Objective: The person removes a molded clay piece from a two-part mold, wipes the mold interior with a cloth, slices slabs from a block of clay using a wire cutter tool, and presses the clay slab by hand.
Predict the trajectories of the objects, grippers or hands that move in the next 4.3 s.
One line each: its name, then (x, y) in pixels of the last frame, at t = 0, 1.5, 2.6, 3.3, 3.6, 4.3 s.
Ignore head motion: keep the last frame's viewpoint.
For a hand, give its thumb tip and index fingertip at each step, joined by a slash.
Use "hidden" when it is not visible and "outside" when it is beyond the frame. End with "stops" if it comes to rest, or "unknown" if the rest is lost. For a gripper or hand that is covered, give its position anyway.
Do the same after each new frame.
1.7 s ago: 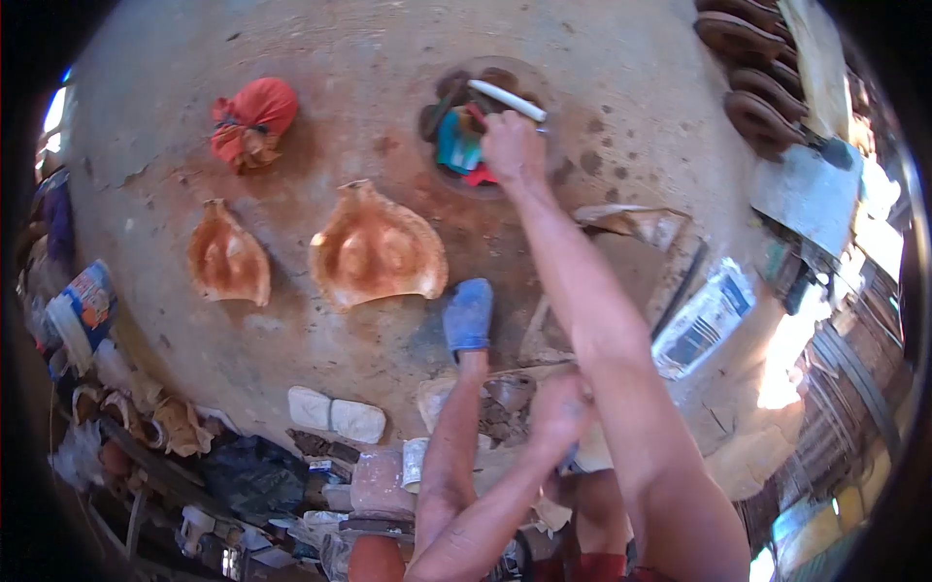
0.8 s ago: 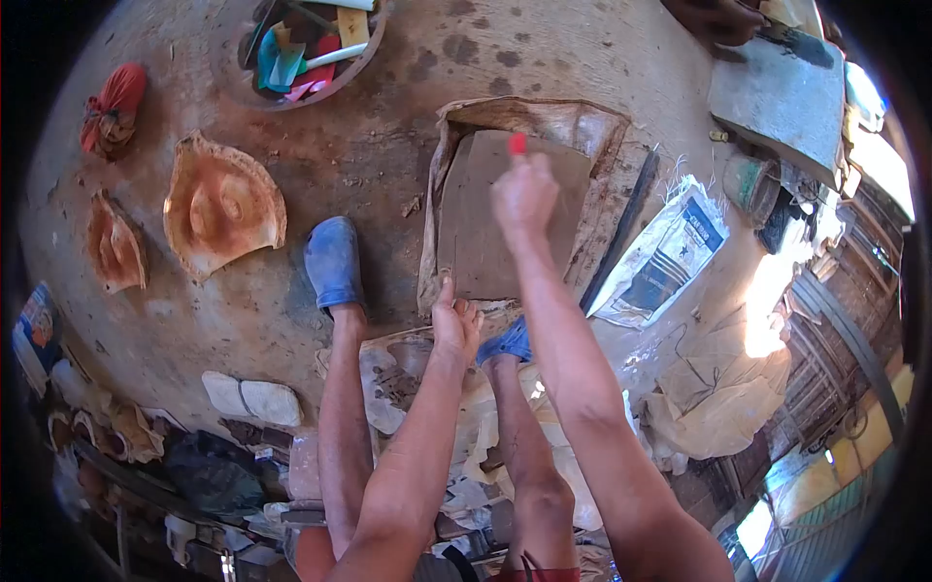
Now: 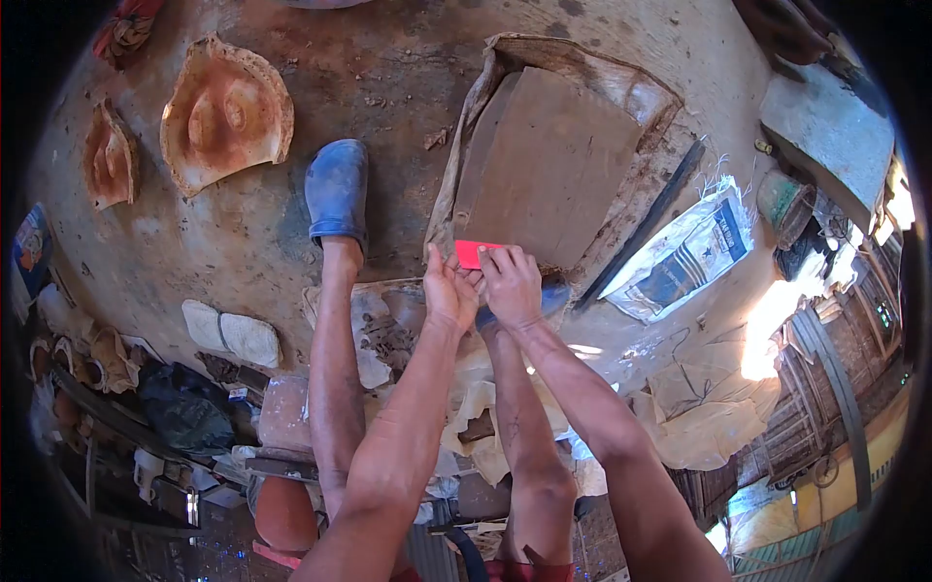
red plastic scraper: (479, 255) (621, 142) (509, 242) (636, 122) (556, 78) (561, 136)
left hand: (430, 241)/(470, 243) (493, 252)/(522, 261) (416, 224)/(460, 240) (441, 229)/(458, 245) (444, 229)/(461, 244) (435, 226)/(461, 240)
right hand: (493, 271)/(481, 248) (631, 159)/(623, 142) (448, 249)/(452, 239) (616, 131)/(615, 136) (567, 107)/(562, 96) (580, 158)/(576, 144)

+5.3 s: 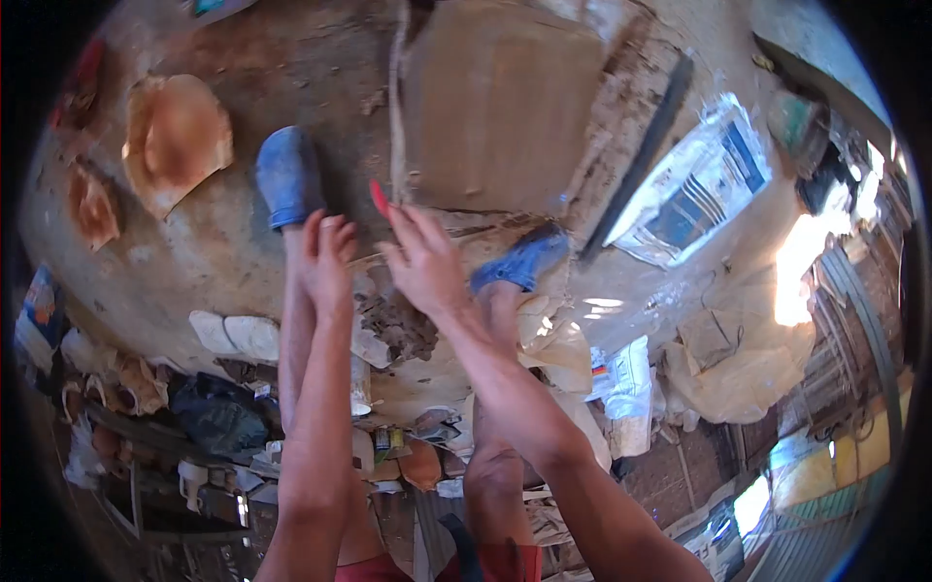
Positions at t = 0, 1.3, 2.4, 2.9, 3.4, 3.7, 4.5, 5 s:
red plastic scraper: (380, 199) (329, 144) stops
long dark wire cutter bar: (641, 156) (745, 296) (750, 263) outside outside outside (469, 33) (473, 76)
left hand: (326, 219)/(321, 210) (758, 217)/(755, 225) (546, 148)/(651, 63) (336, 46)/(348, 12) (299, 58)/(307, 23) (299, 64)/(314, 24) (334, 58)/(348, 29) (345, 96)/(355, 69)
right hand: (392, 239)/(391, 218) (624, 372)/(634, 361) (711, 305)/(731, 278) (646, 83)/(641, 52) (610, 45)/(588, 15) (608, 51)/(585, 23) (619, 80)/(620, 61) (618, 108)/(615, 89)

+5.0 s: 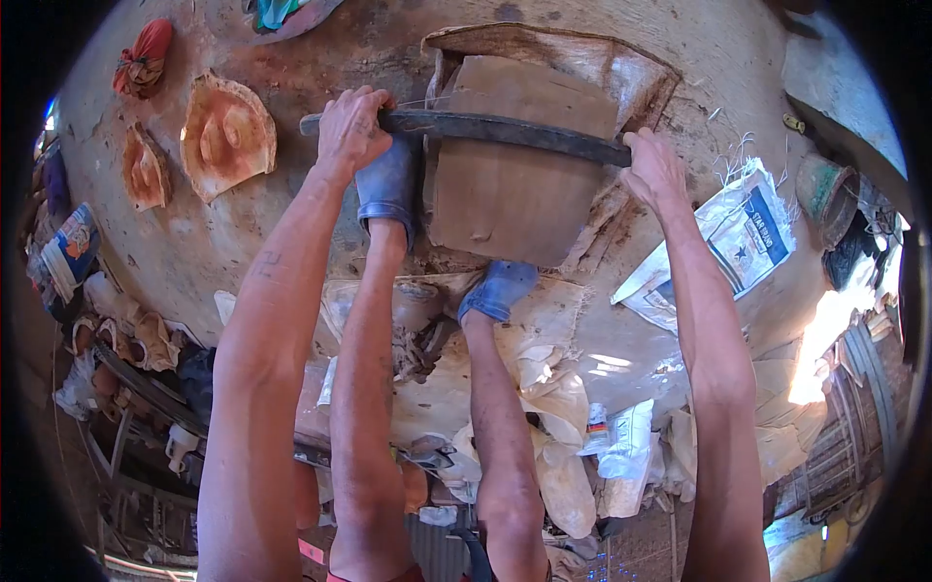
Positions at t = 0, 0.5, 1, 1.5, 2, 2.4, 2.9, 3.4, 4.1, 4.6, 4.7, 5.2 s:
long dark wire cutter bar: (485, 128) (486, 188) (474, 252) (458, 259) (426, 307) (651, 226) (604, 195) stops
rectangular clay slab: (520, 163) (520, 163) (520, 163) (520, 163) (520, 163) (520, 163) (517, 171) (517, 175) (486, 258) (229, 279) (219, 251) (210, 149)
left hand: (376, 131)/(388, 108) (388, 185)/(399, 163) (394, 244)/(407, 220) (393, 243)/(408, 219) (358, 287)/(377, 250) (435, 254)/(409, 237) (453, 241)/(437, 234) (463, 247)/(441, 238) (421, 369)/(470, 284) (178, 313)/(188, 290) (177, 280)/(188, 260) (176, 175)/(186, 165)
right hand: (630, 167)/(630, 148) (621, 226)/(620, 209) (591, 297)/(596, 279) (563, 317)/(570, 300) (518, 351)/(526, 338) (571, 317)/(587, 313) (545, 257)/(572, 255) (550, 250)/(566, 250) (595, 315)/(572, 262) (308, 278)/(315, 255) (274, 242)/(281, 226) (220, 143)/(230, 130)

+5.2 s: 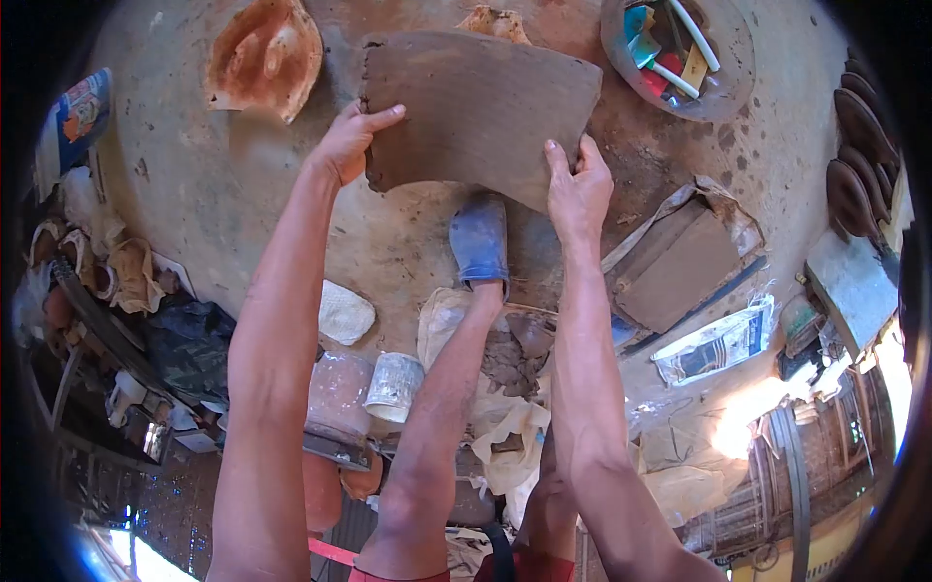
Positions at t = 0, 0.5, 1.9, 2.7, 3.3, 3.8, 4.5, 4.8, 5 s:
red plastic scraper: (583, 219) (583, 219) (690, 60) hidden hidden hidden hidden hidden hidden
pink plastic scraper: (654, 83) (654, 83) (654, 83) (700, 219) (620, 295) (685, 249) (688, 270) (655, 317) (729, 251)
left hand: (407, 108)/(412, 100) (410, 114)/(384, 92) (613, 356)/(604, 326) (627, 384)/(620, 363) (621, 373)/(612, 354) (607, 369)/(599, 353) stops
right hand: (553, 145)/(562, 136) (557, 139)/(577, 136) (698, 52)/(699, 50) (710, 244)/(709, 242) (633, 318)/(638, 296) (698, 275)/(702, 258) (701, 294)/(703, 280) (667, 337)/(672, 325) (737, 280)/(740, 268)

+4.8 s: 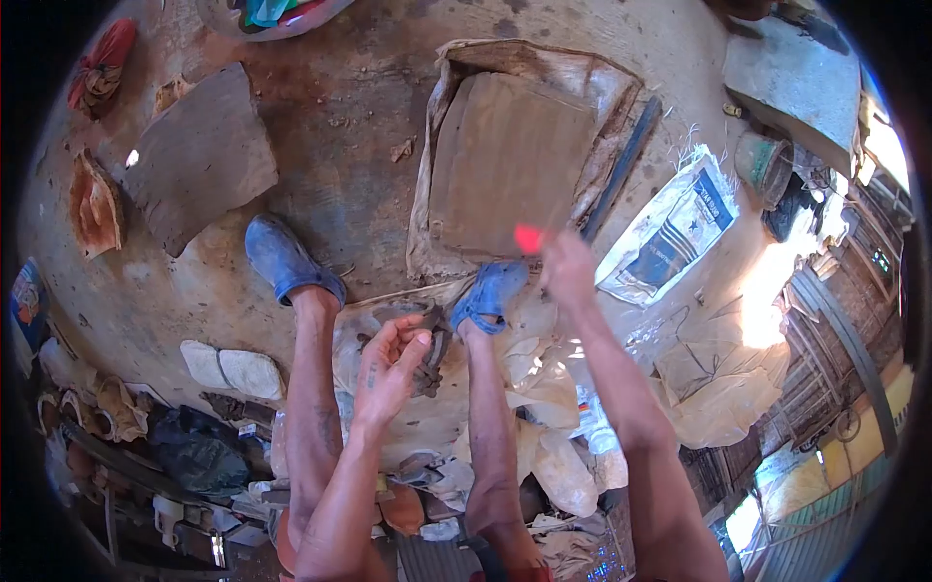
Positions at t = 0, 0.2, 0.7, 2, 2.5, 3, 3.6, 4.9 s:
pink plastic scraper: (530, 239) (574, 107) (556, 240) (477, 108) (402, 274) (396, 258) stops
long dark wire cutter bar: (619, 178) (619, 178) (619, 178) (619, 178) (619, 178) (618, 204) (691, 275) (544, 140)
left hand: (424, 334)/(419, 319) (421, 333)/(418, 318) (424, 332)/(421, 316) (379, 317)/(383, 302) (369, 313)/(371, 299) (466, 326)/(454, 307) (677, 187)/(673, 190) (434, 124)/(458, 92)
right hand: (548, 256)/(543, 238) (599, 133)/(590, 115) (558, 266)/(562, 253) (486, 130)/(479, 116) (423, 302)/(431, 286) (577, 261)/(588, 257) (589, 378)/(599, 379) (637, 183)/(652, 168)

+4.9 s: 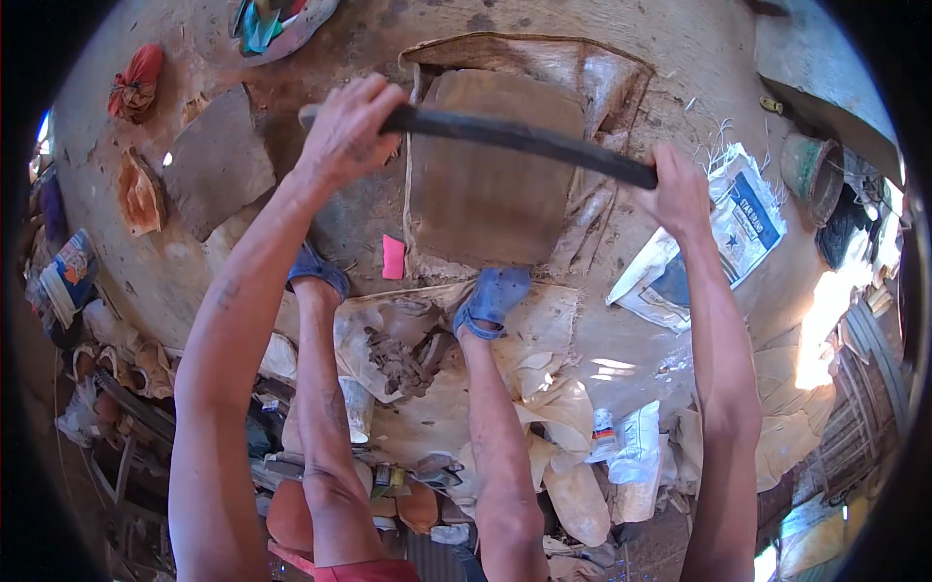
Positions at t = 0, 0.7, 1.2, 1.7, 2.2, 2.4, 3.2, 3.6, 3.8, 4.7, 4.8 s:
long dark wire cutter bar: (495, 132) (462, 84) (458, 96) (458, 107) (457, 178) (456, 217) (438, 314) (546, 239) (638, 208) (622, 185) (622, 185)
left hand: (384, 127)/(400, 94) (360, 95)/(376, 67) (364, 109)/(375, 83) (369, 119)/(376, 95) (369, 183)/(381, 154) (370, 217)/(382, 195) (367, 304)/(385, 263) (390, 262)/(380, 226) (452, 298)/(442, 273) (498, 286)/(500, 223) (487, 276)/(510, 217)
right hand: (633, 180)/(650, 161) (616, 128)/(604, 101) (623, 131)/(616, 114) (614, 143)/(615, 126) (602, 214)/(603, 199) (591, 248)/(593, 230) (555, 339)/(557, 322) (583, 353)/(595, 344) (586, 305)/(610, 299) (532, 246)/(549, 252) (533, 240)/(551, 246)

